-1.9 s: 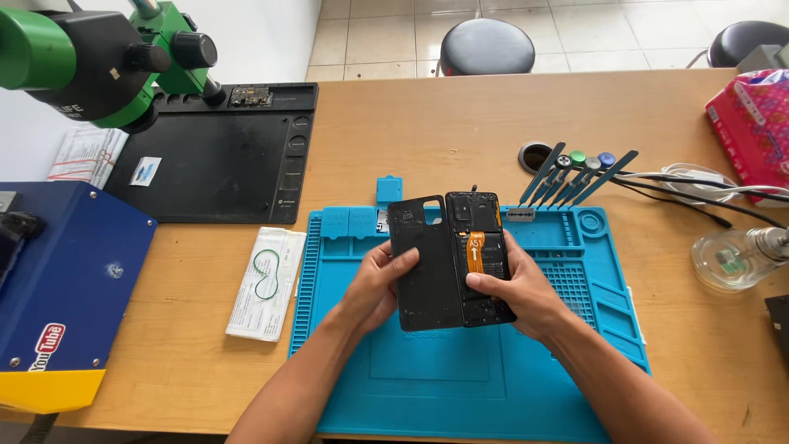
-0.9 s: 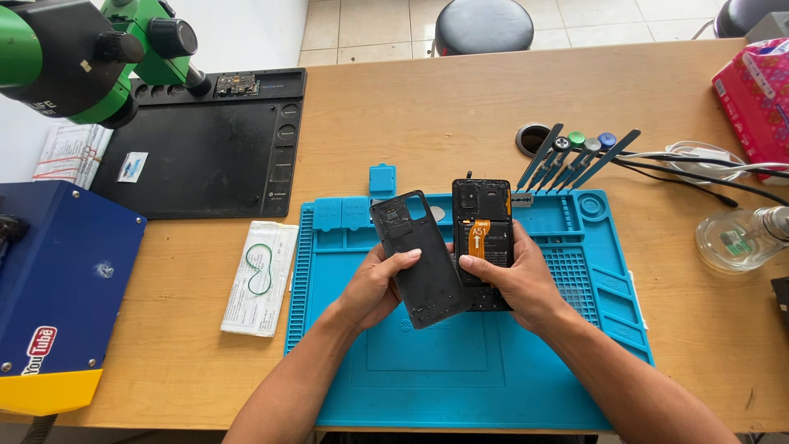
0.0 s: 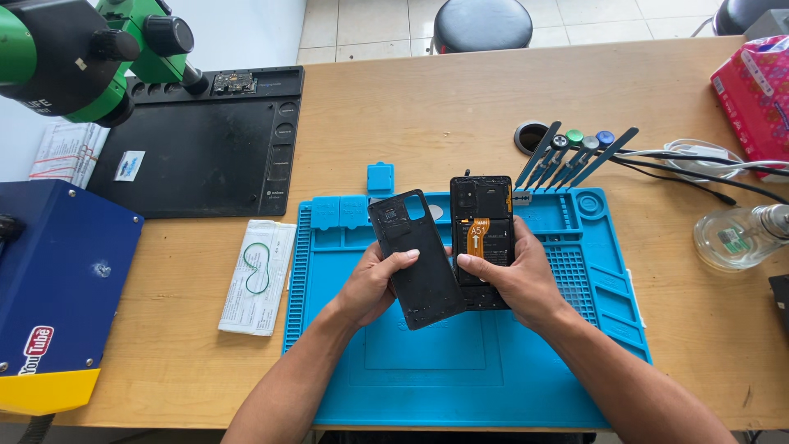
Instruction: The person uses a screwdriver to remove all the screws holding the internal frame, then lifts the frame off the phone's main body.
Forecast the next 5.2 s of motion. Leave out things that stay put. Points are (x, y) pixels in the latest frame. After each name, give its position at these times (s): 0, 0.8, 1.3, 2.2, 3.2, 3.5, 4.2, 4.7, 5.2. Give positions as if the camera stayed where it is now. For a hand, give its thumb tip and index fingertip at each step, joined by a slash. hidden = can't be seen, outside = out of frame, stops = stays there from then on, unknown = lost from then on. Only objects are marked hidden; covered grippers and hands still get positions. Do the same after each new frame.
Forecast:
black phone body with orange flex cable: (485, 243) (484, 244) (487, 240) (495, 244) (488, 242) (472, 250) (470, 291) stops
black phone back cover: (415, 259) (415, 259) (413, 265) (361, 214) (338, 205) stops
left hand: (419, 247)/(431, 234) (422, 250)/(432, 239) (424, 253)/(428, 248) (369, 211)/(342, 190) (429, 255)/(407, 208) (470, 320)/(441, 228) (430, 328)/(453, 258) (432, 339)/(446, 258) (431, 348)/(441, 250)
right hand: (458, 255)/(477, 222) (460, 256)/(478, 222) (461, 252)/(482, 221) (503, 224)/(493, 216) (531, 208)/(490, 211) (529, 221)/(468, 224) (539, 205)/(544, 194) (539, 197)/(564, 152) (533, 193)/(562, 145)

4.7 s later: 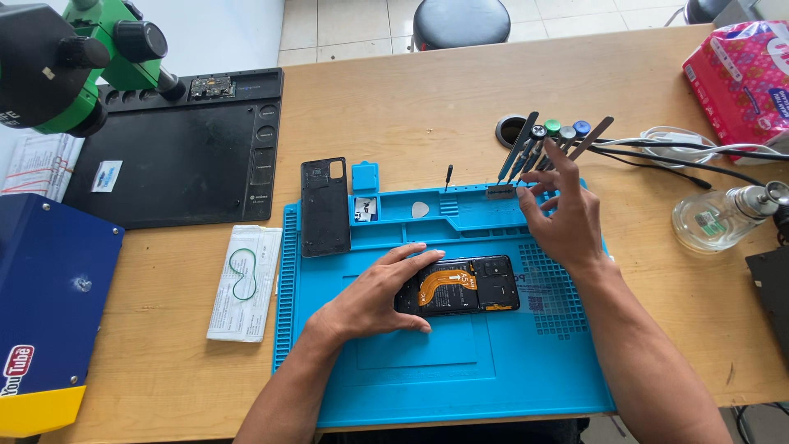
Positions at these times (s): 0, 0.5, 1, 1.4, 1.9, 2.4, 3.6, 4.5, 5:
black-capped precision screwdriver: (529, 149) (529, 149) (529, 149) (529, 149) (522, 152) (528, 157) (557, 169) (487, 232) (491, 228)
silver razor blade: (501, 191) (501, 191) (501, 191) (501, 191) (501, 191) (496, 199) (500, 207) stops
left hand: (424, 335)/(434, 254) (423, 344)/(429, 247) (412, 352)/(424, 253) (410, 317)/(417, 243) (400, 276)/(412, 252) (400, 273)/(416, 250) (402, 272)/(415, 255) (403, 271)/(416, 259) (408, 274)/(416, 262)
right hand: (522, 189)/(544, 143) (516, 186)/(542, 136) (510, 186)/(542, 134) (509, 181)/(543, 132) (506, 178)/(546, 125) (511, 176)/(550, 127) (527, 183)/(605, 132) (483, 265)/(483, 193) (483, 256)/(492, 189)

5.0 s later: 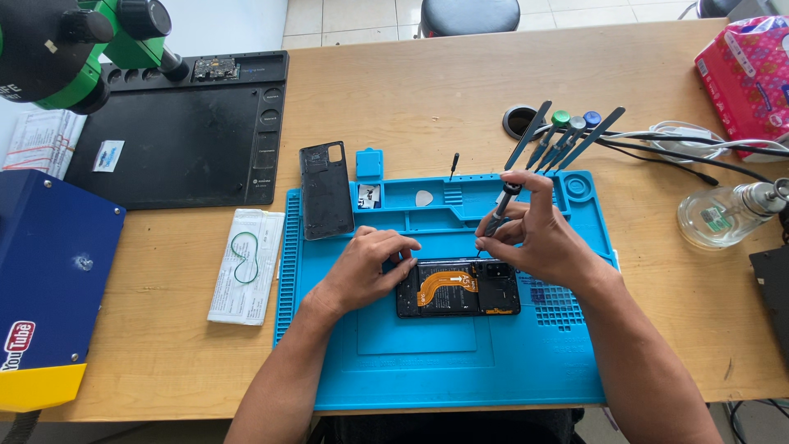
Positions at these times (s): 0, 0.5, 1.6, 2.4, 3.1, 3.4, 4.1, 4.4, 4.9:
black phone body with orange flex cable: (457, 289) (457, 289) (461, 287) (437, 280) stops
black-capped precision screwdriver: (498, 216) (495, 221) (493, 242) (471, 243) (463, 237) (470, 228) (460, 224) stops
left hand: (411, 261)/(420, 249) (415, 263)/(421, 250) (448, 329)/(442, 259) (422, 315)/(420, 254) stops
right hand: (487, 245)/(499, 178) (485, 252)/(491, 186) (479, 256)/(471, 231) (457, 251)/(455, 226) (454, 248)/(444, 205) (459, 240)/(459, 190) (454, 242)/(452, 193) (458, 244)/(457, 200) (459, 244)/(456, 202)

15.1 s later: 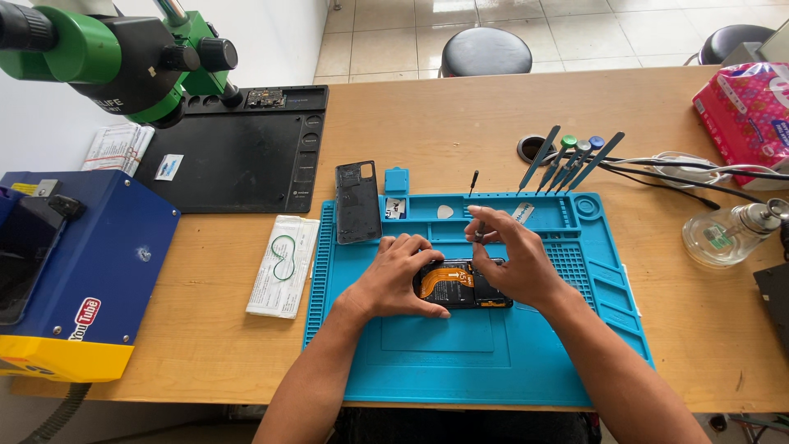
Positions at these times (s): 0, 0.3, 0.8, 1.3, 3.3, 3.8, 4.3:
left hand: (446, 318)/(443, 261) (448, 319)/(444, 261) (448, 319)/(443, 261) (447, 318)/(444, 260) outside outside unknown

